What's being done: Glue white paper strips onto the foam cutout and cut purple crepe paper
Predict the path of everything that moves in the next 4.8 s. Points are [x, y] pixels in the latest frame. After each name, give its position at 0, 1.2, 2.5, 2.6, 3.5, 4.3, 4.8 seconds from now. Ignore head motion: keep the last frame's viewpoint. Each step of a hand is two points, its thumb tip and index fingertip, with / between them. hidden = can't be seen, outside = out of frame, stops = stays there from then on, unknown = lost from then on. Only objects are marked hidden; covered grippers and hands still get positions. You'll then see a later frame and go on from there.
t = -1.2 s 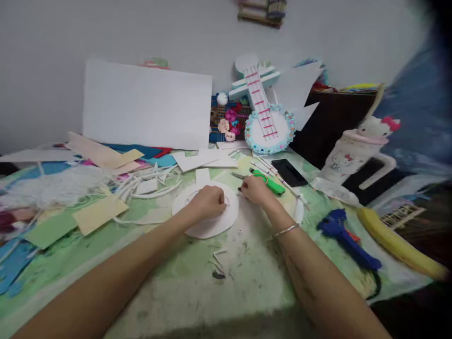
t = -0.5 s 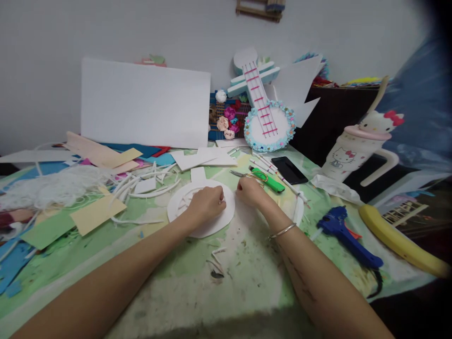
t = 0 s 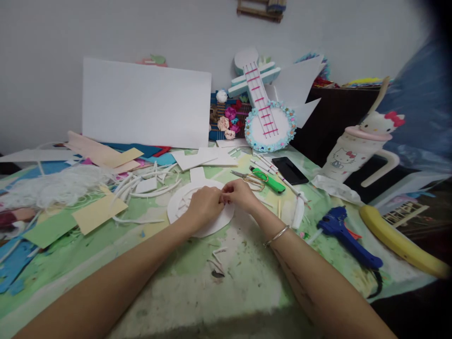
left hand: [219, 202]/[220, 206] [200, 209]/[200, 211] [189, 192]/[189, 189] [191, 192]/[191, 189] [196, 198]/[198, 199] [187, 192]/[193, 187] [187, 193]/[197, 187]
right hand: [222, 197]/[221, 198] [218, 195]/[209, 194] [243, 188]/[239, 188] [229, 190]/[226, 190] [224, 177]/[224, 175] [245, 180]/[244, 175] [226, 187]/[222, 184]

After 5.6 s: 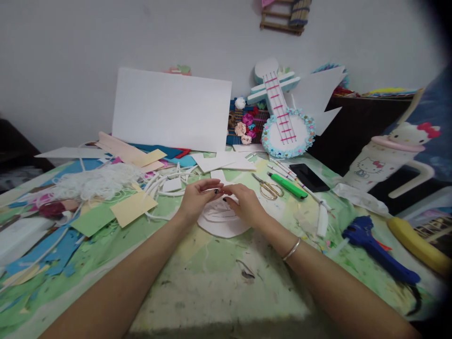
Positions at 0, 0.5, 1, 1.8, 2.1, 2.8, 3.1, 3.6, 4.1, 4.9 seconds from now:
left hand: [222, 190]/[220, 182] [208, 184]/[205, 181] [207, 191]/[208, 186] [217, 196]/[215, 190] [217, 196]/[216, 189] [214, 187]/[211, 179] [206, 183]/[207, 185] [206, 185]/[201, 187] [199, 183]/[196, 187] [199, 180]/[199, 182]
right hand: [228, 198]/[219, 192] [237, 190]/[232, 189] [228, 193]/[219, 194] [242, 145]/[241, 140] [273, 123]/[270, 116] [214, 194]/[212, 194] [231, 188]/[228, 189] [235, 231]/[230, 233] [256, 220]/[250, 221] [247, 208]/[246, 212]

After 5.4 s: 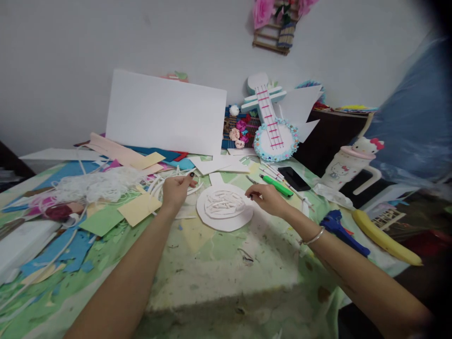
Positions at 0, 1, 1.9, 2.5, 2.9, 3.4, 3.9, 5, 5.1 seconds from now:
gold-handled scissors: [255, 183] [255, 183] [264, 186] [260, 185] [261, 180] [256, 190] [255, 212] stops
short white paper strip: [188, 218] [181, 218] [207, 205] [223, 207] [232, 224] [225, 221] [227, 214] [232, 205] [232, 206]
left hand: [193, 175]/[195, 184] [166, 216]/[172, 215] [208, 204]/[210, 204] [219, 205]/[220, 207] [224, 219]/[229, 223] [220, 218]/[218, 226] [226, 208]/[220, 218] [232, 204]/[228, 206] [231, 204]/[227, 206]
right hand: [256, 196]/[246, 198] [246, 206]/[242, 210] [273, 195]/[269, 196] [260, 191]/[265, 192] [260, 189]/[261, 189] [257, 199]/[265, 206] [247, 220]/[251, 235] [243, 217]/[251, 230] [242, 218]/[250, 230]

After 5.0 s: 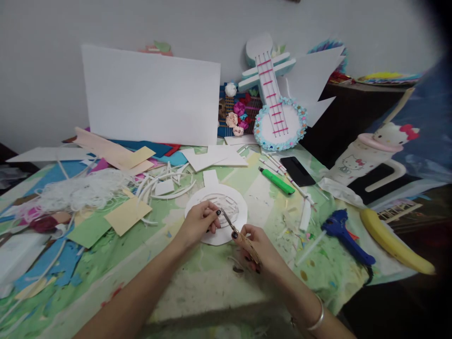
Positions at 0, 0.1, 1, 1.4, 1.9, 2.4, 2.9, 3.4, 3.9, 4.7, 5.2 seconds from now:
gold-handled scissors: [239, 238] [238, 238] [266, 226] stops
left hand: [221, 212]/[218, 212] [221, 211]/[218, 211] [235, 228]/[238, 224] [234, 216]/[235, 219] [208, 194]/[210, 196] [222, 209]/[225, 209] [230, 232]/[231, 236] [193, 186]/[194, 186] [205, 198]/[209, 199] [141, 194]/[139, 194] [152, 187]/[149, 191]
right hand: [231, 231]/[242, 240] [230, 231]/[241, 239] [263, 223]/[268, 231] [264, 224]/[268, 232] stops

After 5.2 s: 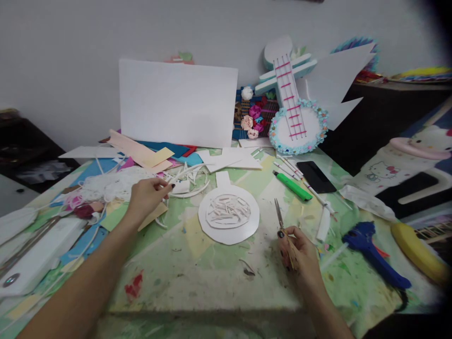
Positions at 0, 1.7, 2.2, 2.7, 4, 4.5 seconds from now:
gold-handled scissors: [282, 234] [281, 234] [281, 235] [282, 235] [247, 206] [247, 208]
long curved white paper strip: [180, 175] [188, 197] stops
thin white paper strip: hidden hidden [176, 139] [196, 174] [236, 181] [228, 181]
right hand: [279, 231]/[283, 241] [277, 232]/[281, 242] [278, 231]/[281, 242] [278, 232]/[281, 241] [245, 213]/[253, 203] [251, 214]/[258, 206]

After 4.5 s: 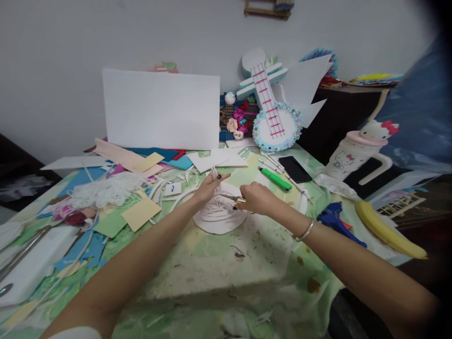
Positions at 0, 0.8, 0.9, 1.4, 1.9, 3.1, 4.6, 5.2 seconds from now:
gold-handled scissors: [235, 201] [225, 174] [223, 175] [233, 171] [234, 196] [232, 194] [232, 193] [257, 192]
thin white paper strip: [215, 177] [223, 190] [219, 188] [215, 186] [223, 185] [221, 188] [218, 188] [217, 195]
left hand: [226, 174]/[224, 178] [228, 192]/[227, 194] [226, 191]/[226, 187] [220, 183]/[220, 174] [228, 187]/[226, 183] [226, 191]/[224, 188] [224, 189]/[221, 186] [218, 195]/[221, 194]
right hand: [238, 205]/[244, 198] [223, 184]/[228, 176] [223, 185]/[227, 176] [229, 180]/[239, 176] [229, 206]/[238, 191] [230, 204]/[238, 186] [232, 203]/[238, 188] [259, 195]/[266, 193]

